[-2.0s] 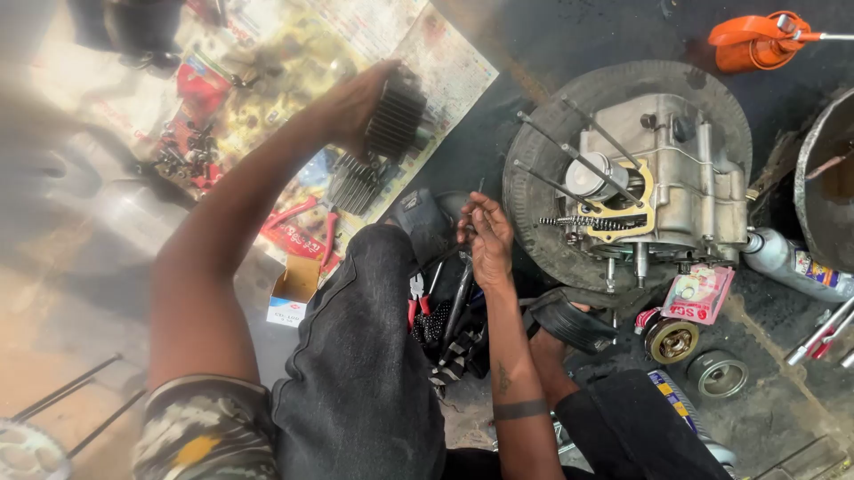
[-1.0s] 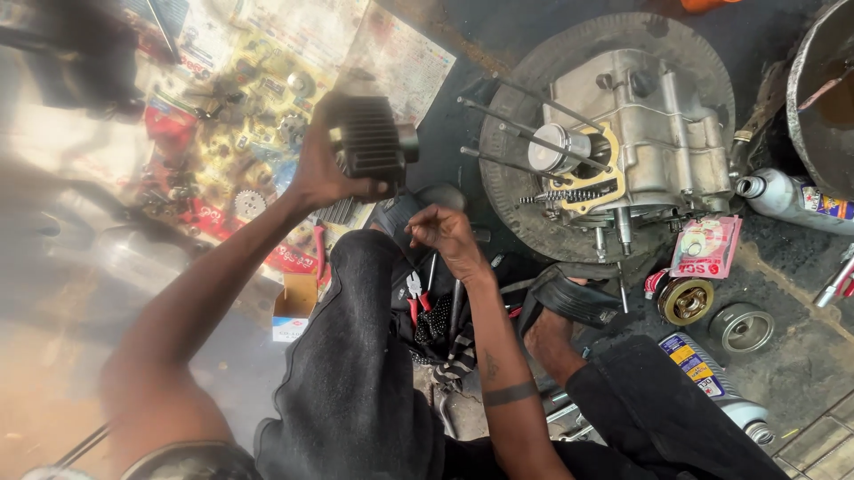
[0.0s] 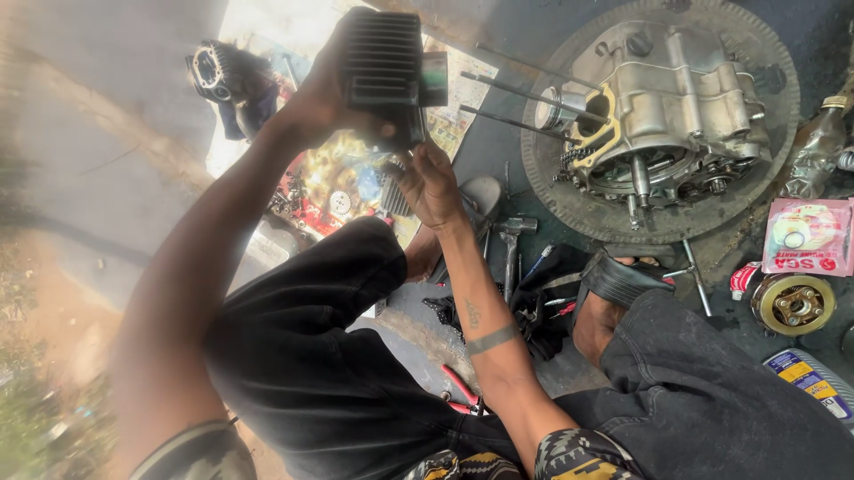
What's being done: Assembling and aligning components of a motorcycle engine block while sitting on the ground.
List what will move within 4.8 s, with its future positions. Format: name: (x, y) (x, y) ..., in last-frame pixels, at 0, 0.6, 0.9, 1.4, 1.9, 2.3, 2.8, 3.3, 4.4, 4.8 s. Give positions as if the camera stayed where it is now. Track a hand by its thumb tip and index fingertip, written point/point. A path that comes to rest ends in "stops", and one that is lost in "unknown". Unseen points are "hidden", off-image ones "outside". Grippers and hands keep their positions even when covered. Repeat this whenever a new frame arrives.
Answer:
black finned cylinder barrel: (388, 75) (418, 79) (434, 75) (438, 77) (456, 86) (468, 87) (490, 93) (501, 100) (537, 91) (529, 97)
left hand: (386, 136)/(384, 20) (404, 121)/(403, 12) (417, 126)/(406, 5) (423, 123)/(426, 5) (442, 130)/(448, 12) (454, 137)/(460, 18) (477, 140)/(490, 35) (486, 146)/(497, 39) (523, 129)/(516, 57) (514, 143)/(516, 37)
right hand: (419, 152)/(400, 127) (427, 153)/(412, 133) (435, 154)/(419, 132) (435, 150)/(419, 139) (456, 155)/(453, 158) (564, 165)/(549, 135) (567, 147)/(559, 129) (559, 147)/(551, 132) (552, 160)/(538, 140) (575, 153)/(565, 120)

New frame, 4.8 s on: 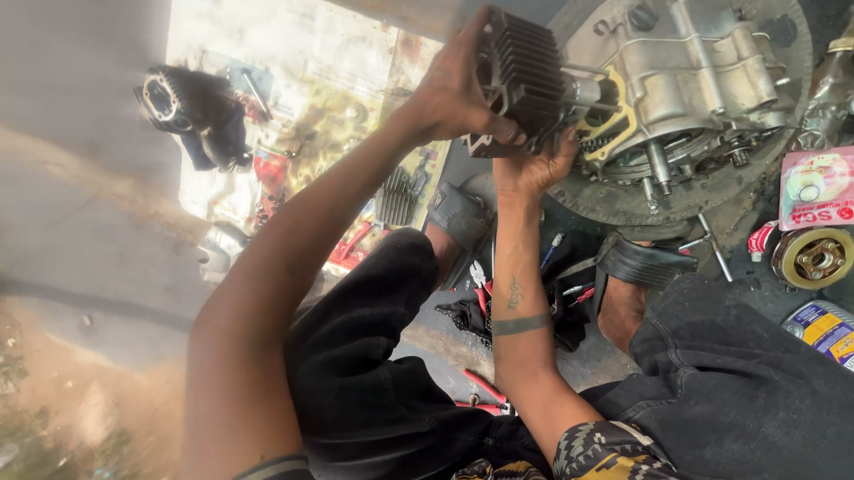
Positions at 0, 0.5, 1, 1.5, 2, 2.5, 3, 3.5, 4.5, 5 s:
black finned cylinder barrel: (523, 80) (510, 90) (509, 93) (505, 91) (509, 90) (507, 91) (501, 92) (499, 80) (491, 80) (488, 81)
left hand: (513, 134)/(499, 13) (501, 143)/(499, 18) (501, 145)/(489, 17) (497, 143)/(486, 13) (502, 146)/(491, 13) (499, 146)/(498, 9) (498, 145)/(493, 6) (491, 129)/outside (483, 130)/outside (479, 131)/outside
right hand: (579, 131)/(562, 94) (551, 129)/(536, 106) (545, 124)/(541, 96) (542, 124)/(532, 98) (546, 123)/(542, 91) (542, 124)/(536, 94) (536, 124)/(532, 94) (529, 144)/(520, 140) (552, 111)/(598, 97) (552, 108)/(595, 100)

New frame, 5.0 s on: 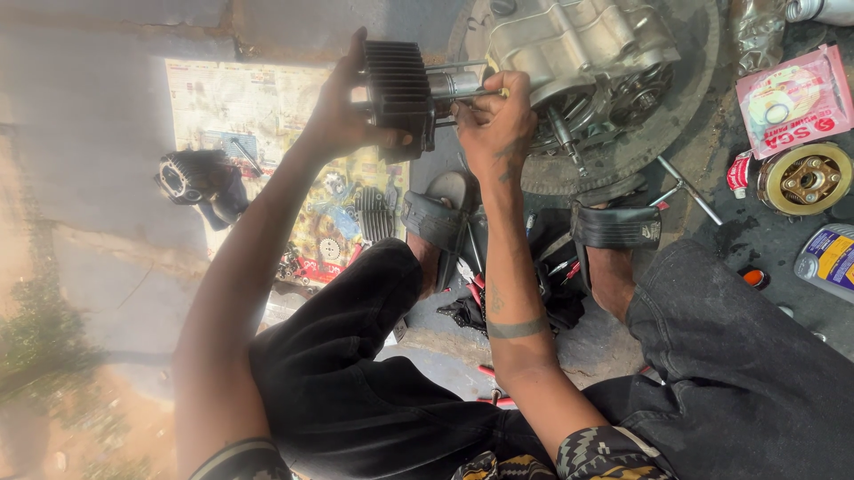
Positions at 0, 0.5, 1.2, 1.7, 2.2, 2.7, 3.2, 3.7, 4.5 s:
right hand: (458, 101)/(493, 82) (459, 102)/(491, 84) (461, 104)/(491, 90) (455, 102)/(484, 94) (455, 129)/(484, 123) (464, 122)/(449, 107) (452, 121)/(440, 109) (452, 127)/(441, 108) (456, 123)/(446, 100)

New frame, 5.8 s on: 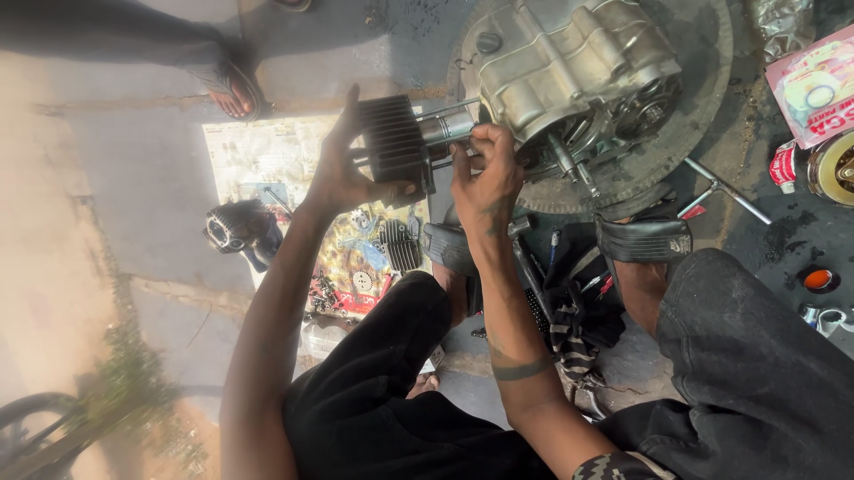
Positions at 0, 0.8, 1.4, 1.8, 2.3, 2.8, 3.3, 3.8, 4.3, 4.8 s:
left hand: (409, 189)/(355, 77) (406, 188)/(349, 78) (407, 188)/(350, 79) (408, 184)/(351, 75) (409, 179)/(348, 73) (408, 175)/(346, 77) (403, 180)/(342, 75) (408, 175)/(345, 75) (410, 174)/(347, 76) (409, 177)/(370, 86)
right hand: (457, 149)/(478, 130) (451, 146)/(475, 119) (450, 144)/(475, 124) (448, 145)/(471, 131) (449, 147)/(471, 135) (453, 156)/(468, 147) (446, 151)/(472, 133) (448, 153)/(475, 118) (461, 152)/(476, 138) (458, 161)/(469, 151)

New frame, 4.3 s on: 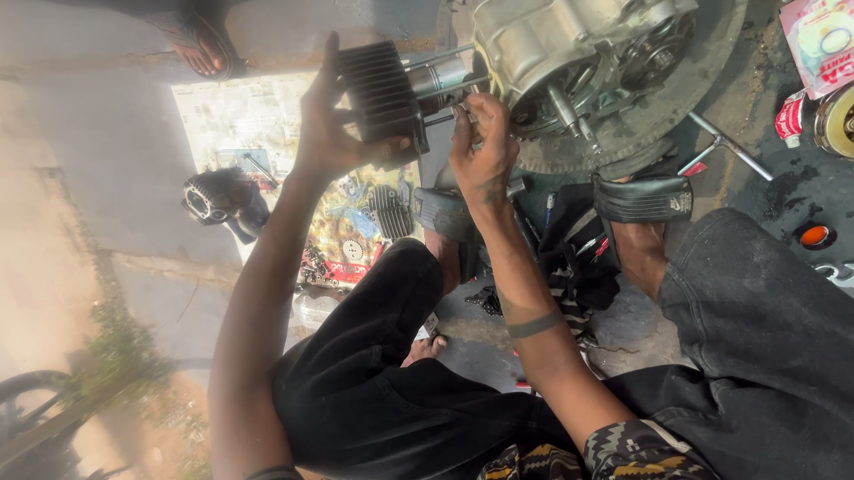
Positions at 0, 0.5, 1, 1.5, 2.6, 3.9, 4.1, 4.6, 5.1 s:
left hand: (403, 141)/(329, 28) (403, 144)/(355, 40) (399, 140)/(348, 34) (404, 150)/(325, 33) (398, 176)/(330, 32) (397, 178)/(330, 33) (399, 186)/(332, 34) (397, 185)/(333, 40) (389, 184)/(347, 43)
right hand: (457, 116)/(474, 100) (455, 126)/(467, 115) (442, 113)/(461, 110) (447, 117)/(461, 118) (450, 122)/(466, 128) (447, 125)/(464, 132) (446, 126)/(463, 137) (440, 123)/(462, 139) (427, 132)/(455, 138)

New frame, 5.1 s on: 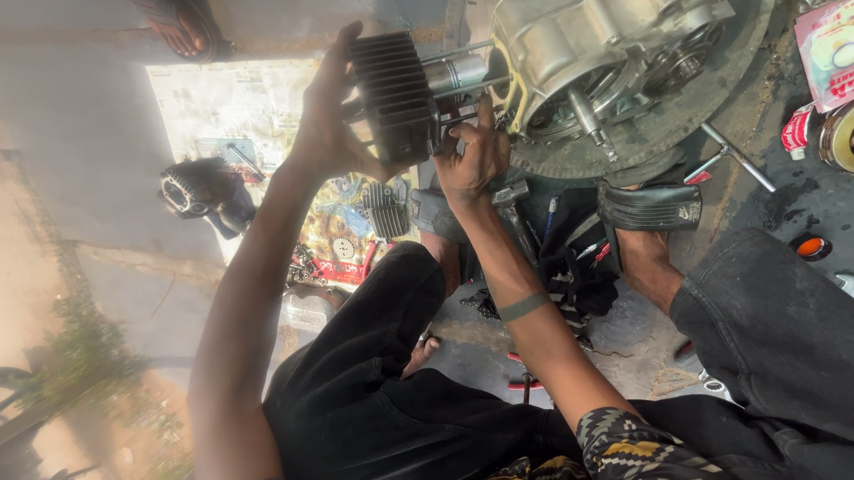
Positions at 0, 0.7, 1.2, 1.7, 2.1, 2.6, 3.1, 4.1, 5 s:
black finned cylinder barrel: (395, 97) (387, 103) (389, 106) (387, 113) (389, 112) (385, 114) (390, 109) (398, 103) (405, 102)
left hand: (396, 182)/(355, 32) (395, 180)/(349, 28) (408, 186)/(342, 28) (405, 181)/(338, 28) (407, 186)/(349, 30) (407, 187)/(333, 28) (413, 175)/(328, 26) (406, 191)/(342, 19) (418, 164)/(320, 33)
right hand: (433, 129)/(461, 136) (449, 114)/(432, 102) (444, 124)/(434, 98) (444, 124)/(439, 86) (446, 126)/(440, 98) (446, 122)/(445, 74) (451, 123)/(432, 76) (501, 129)/(478, 109) (488, 105)/(461, 89)

